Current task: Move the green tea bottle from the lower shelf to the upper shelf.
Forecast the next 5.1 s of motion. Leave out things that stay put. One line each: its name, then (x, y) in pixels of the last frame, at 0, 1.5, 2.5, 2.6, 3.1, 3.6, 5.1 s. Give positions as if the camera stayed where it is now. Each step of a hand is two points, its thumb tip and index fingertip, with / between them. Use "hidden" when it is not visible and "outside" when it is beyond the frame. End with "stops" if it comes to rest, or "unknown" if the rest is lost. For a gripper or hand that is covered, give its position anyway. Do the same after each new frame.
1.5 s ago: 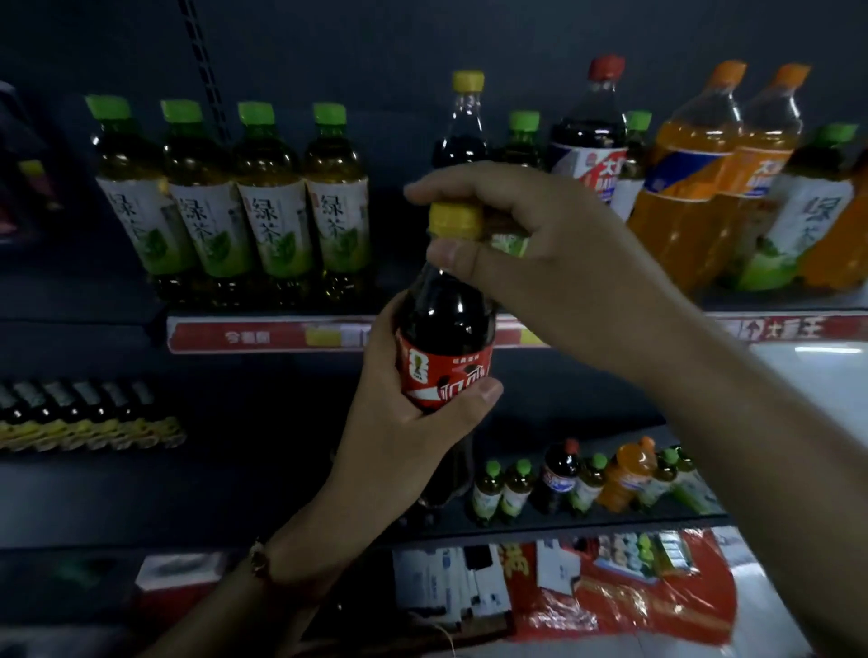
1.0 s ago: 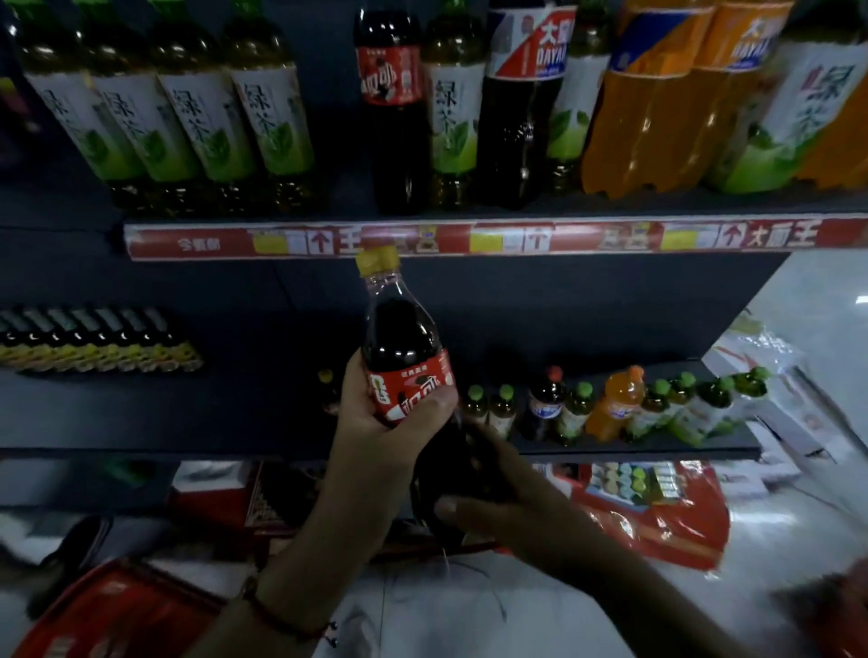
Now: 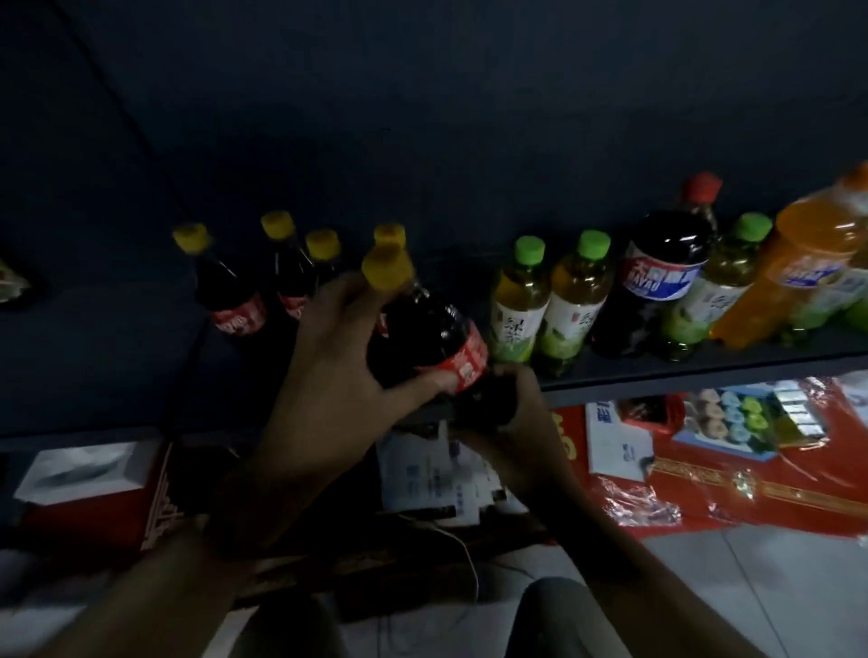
small cola bottle with yellow cap: (437, 346) (459, 291) stops
green tea bottle: (517, 312) (516, 319) (667, 294) outside hidden hidden hidden
left hand: (455, 379)/(416, 276) (455, 325)/(444, 262) (721, 397)/(599, 267) outside/(779, 177) unknown
right hand: (454, 431)/(482, 378) (500, 351)/(494, 305) (702, 131)/(624, 109) unknown

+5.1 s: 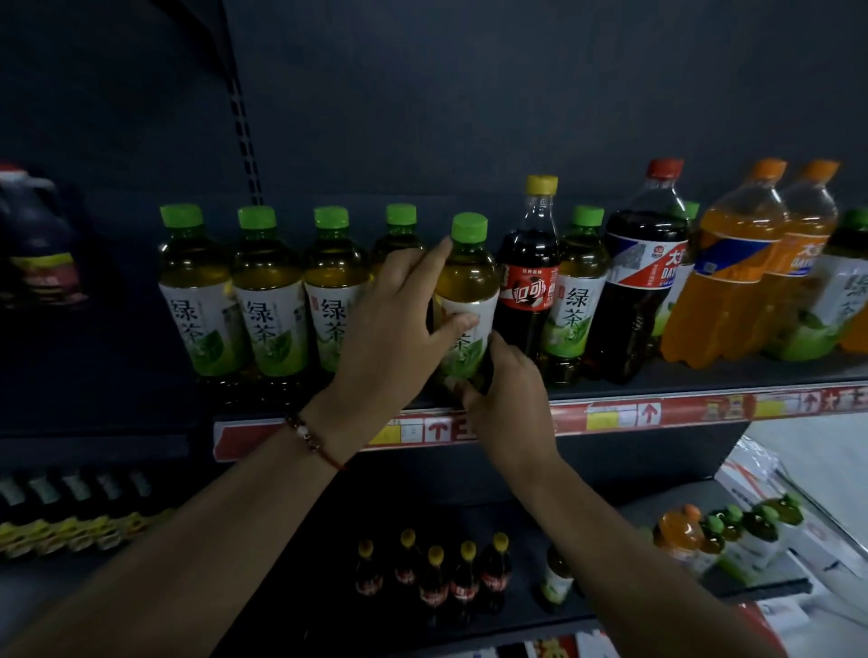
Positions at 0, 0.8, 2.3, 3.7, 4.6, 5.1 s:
small cola bottle with yellow cap: (526, 282) (524, 284) (619, 479) (537, 621) (526, 571) (527, 574)
left hand: (472, 312)/(440, 236) (463, 331)/(462, 261) (665, 526)/(609, 424) (554, 637)/(531, 587) (539, 581)/(535, 542) (534, 584)/(532, 550)
right hand: (453, 383)/(474, 328) (481, 363)/(487, 295) (640, 375)/(608, 319) outside/(533, 634) (513, 608)/(531, 567) (554, 603)/(554, 572)

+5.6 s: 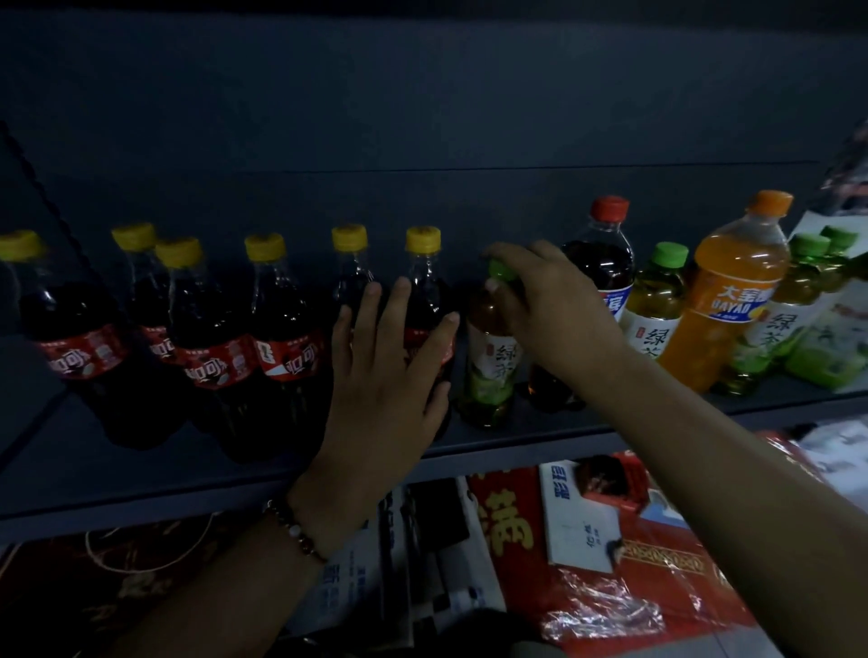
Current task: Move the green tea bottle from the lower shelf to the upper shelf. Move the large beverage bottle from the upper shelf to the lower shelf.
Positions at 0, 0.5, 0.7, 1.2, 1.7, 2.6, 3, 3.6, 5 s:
green tea bottle: (492, 346) (509, 350) (578, 261) hidden hidden hidden hidden hidden outside
left hand: (438, 375)/(440, 312) (541, 402)/(477, 309) (782, 244)/(552, 77) unknown
right hand: (492, 282)/(486, 244) (522, 244)/(497, 214) outside unknown

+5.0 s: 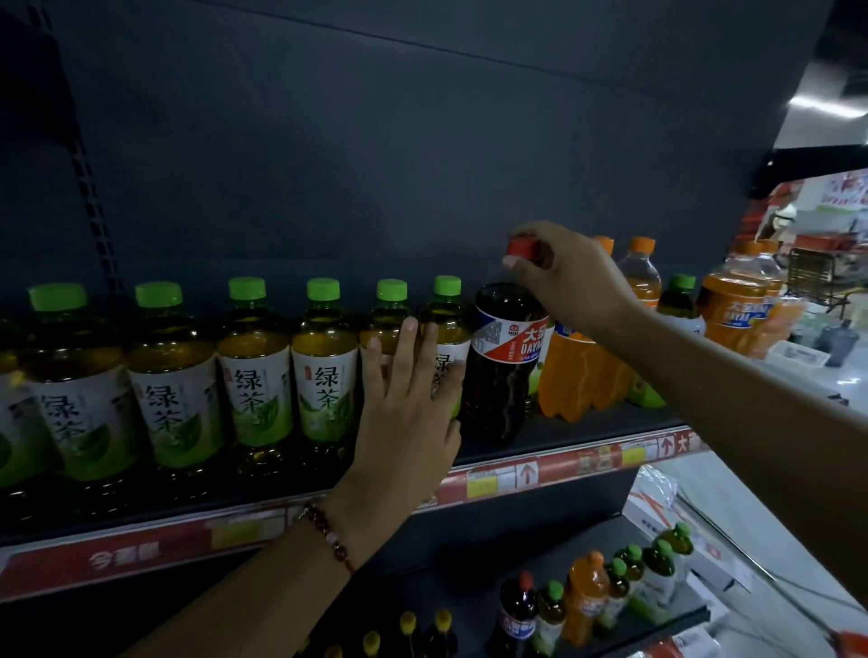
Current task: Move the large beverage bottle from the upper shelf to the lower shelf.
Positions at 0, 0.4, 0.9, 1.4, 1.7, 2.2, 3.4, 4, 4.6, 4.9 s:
large dark soda bottle with red cap: (506, 346) (538, 363) (703, 504) outside outside outside (481, 641) (478, 626) stops
left hand: (452, 424)/(448, 363) (494, 439)/(478, 376) (790, 591)/(670, 459) outside/(756, 636) outside outside outside/(474, 597) (488, 638)/(460, 590) (526, 649)/(525, 609) (532, 652)/(528, 610)
right hand: (508, 255)/(511, 230) (561, 274)/(561, 239) (765, 395)/(741, 347) outside/(830, 654) outside outside outside/(483, 656) outside/(495, 631) (556, 633)/(549, 598) (550, 604)/(549, 575)

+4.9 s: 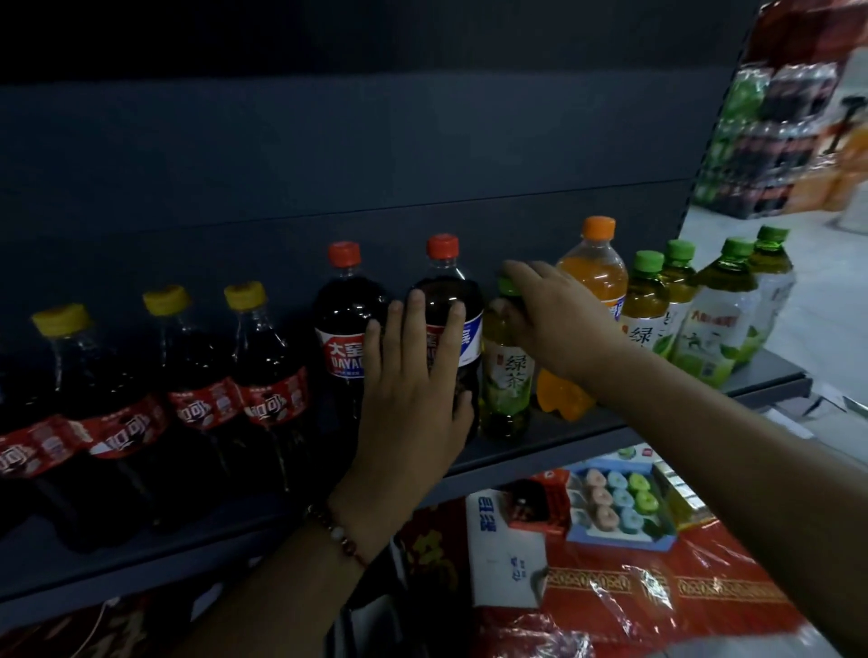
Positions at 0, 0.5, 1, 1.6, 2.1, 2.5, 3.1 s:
green tea bottle: (507, 364) (560, 387) hidden hidden hidden hidden hidden
left hand: (464, 389)/(448, 305) (593, 425)/(509, 343) unknown
right hand: (499, 301)/(502, 261) (576, 271)/(550, 219) unknown

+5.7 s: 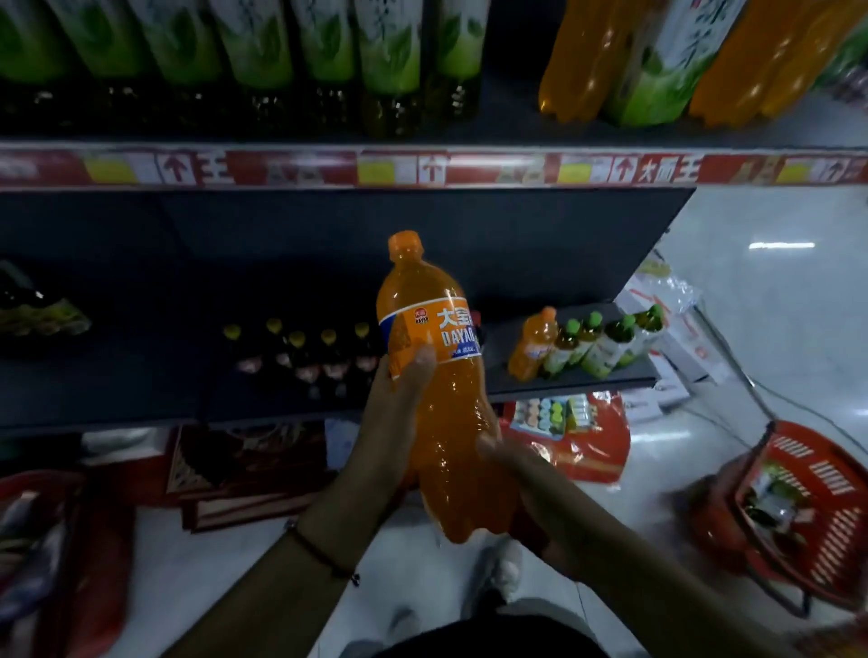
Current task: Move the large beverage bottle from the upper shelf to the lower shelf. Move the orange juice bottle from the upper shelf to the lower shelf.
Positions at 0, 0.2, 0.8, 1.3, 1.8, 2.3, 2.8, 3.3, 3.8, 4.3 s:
large orange drink bottle: (441, 387) (408, 439) (403, 517) (500, 471) (522, 390) (499, 352) (498, 347) stops
green tea bottle: (560, 349) (560, 349) (560, 349) (560, 349) (560, 349) (560, 349) (560, 349) (560, 349) (557, 353) (583, 403)
left hand: (448, 353)/(439, 337) (371, 385)/(393, 385) (386, 476)/(386, 455) (503, 435)/(490, 427) (542, 382)/(518, 363) (508, 376)/(490, 330) (503, 363)/(486, 323) (498, 369)/(498, 336) (536, 371)/(545, 340) (567, 424)/(557, 382)
right hand: (463, 445)/(473, 447) (417, 525)/(452, 468) (420, 577)/(440, 531) (534, 523)/(535, 483) (530, 446)/(544, 400) (485, 394)/(502, 368) (484, 383)/(511, 359) (500, 392)/(513, 365) (559, 335)/(565, 316) (596, 386)/(595, 367)

